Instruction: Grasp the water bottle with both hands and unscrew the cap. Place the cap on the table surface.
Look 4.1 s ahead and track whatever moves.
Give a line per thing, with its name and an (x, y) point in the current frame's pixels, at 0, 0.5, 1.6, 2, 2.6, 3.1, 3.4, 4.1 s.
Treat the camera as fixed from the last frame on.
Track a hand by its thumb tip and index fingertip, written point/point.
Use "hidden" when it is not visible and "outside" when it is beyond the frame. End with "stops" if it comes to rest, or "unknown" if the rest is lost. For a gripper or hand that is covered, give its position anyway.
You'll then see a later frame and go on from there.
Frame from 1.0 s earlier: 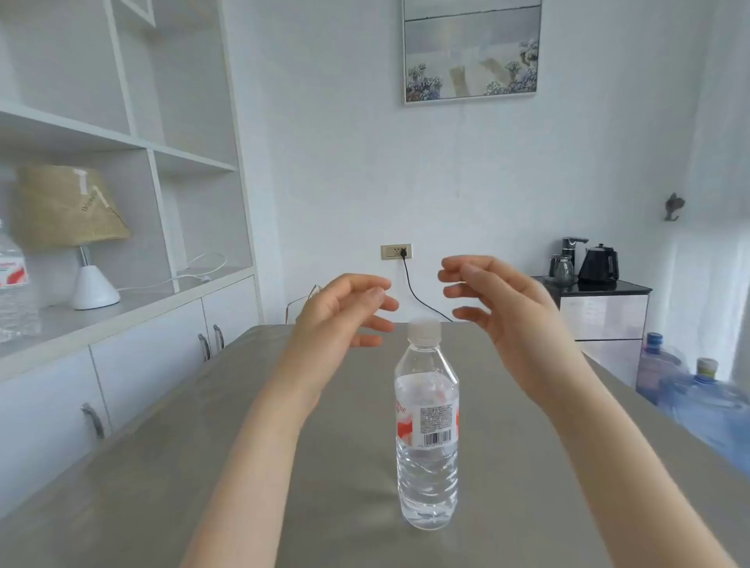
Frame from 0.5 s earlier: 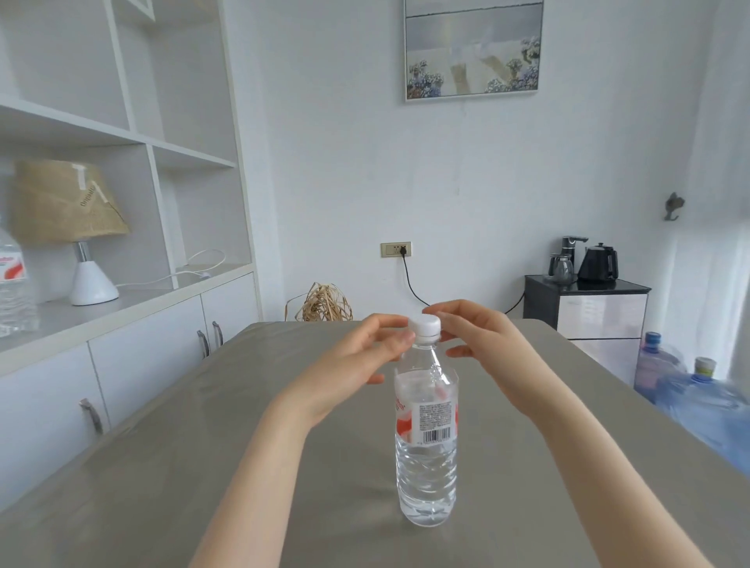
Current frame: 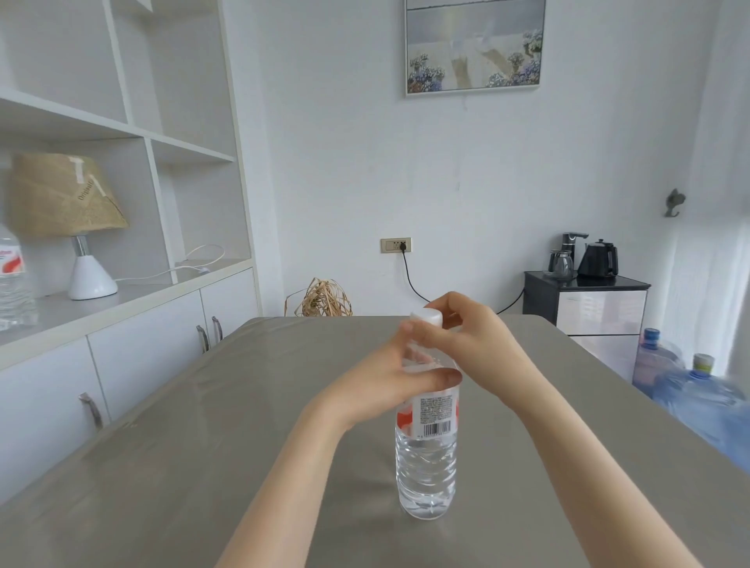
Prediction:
white plastic bottle cap: (427, 319) (424, 320) (422, 318) (422, 315) (456, 357) (491, 455) stops
left hand: (464, 371)/(445, 315) (458, 372)/(444, 321) (458, 371)/(441, 324) (460, 373)/(437, 326) (416, 409)/(419, 357) (384, 429)/(389, 406) (390, 418)/(391, 398) (365, 311)/(374, 298)
right hand: (401, 322)/(417, 322) (411, 322)/(401, 318) (411, 309)/(401, 293) (414, 313)/(409, 287) (451, 360)/(440, 338) (495, 459)/(468, 440) (482, 451)/(464, 429) (468, 313)/(448, 310)

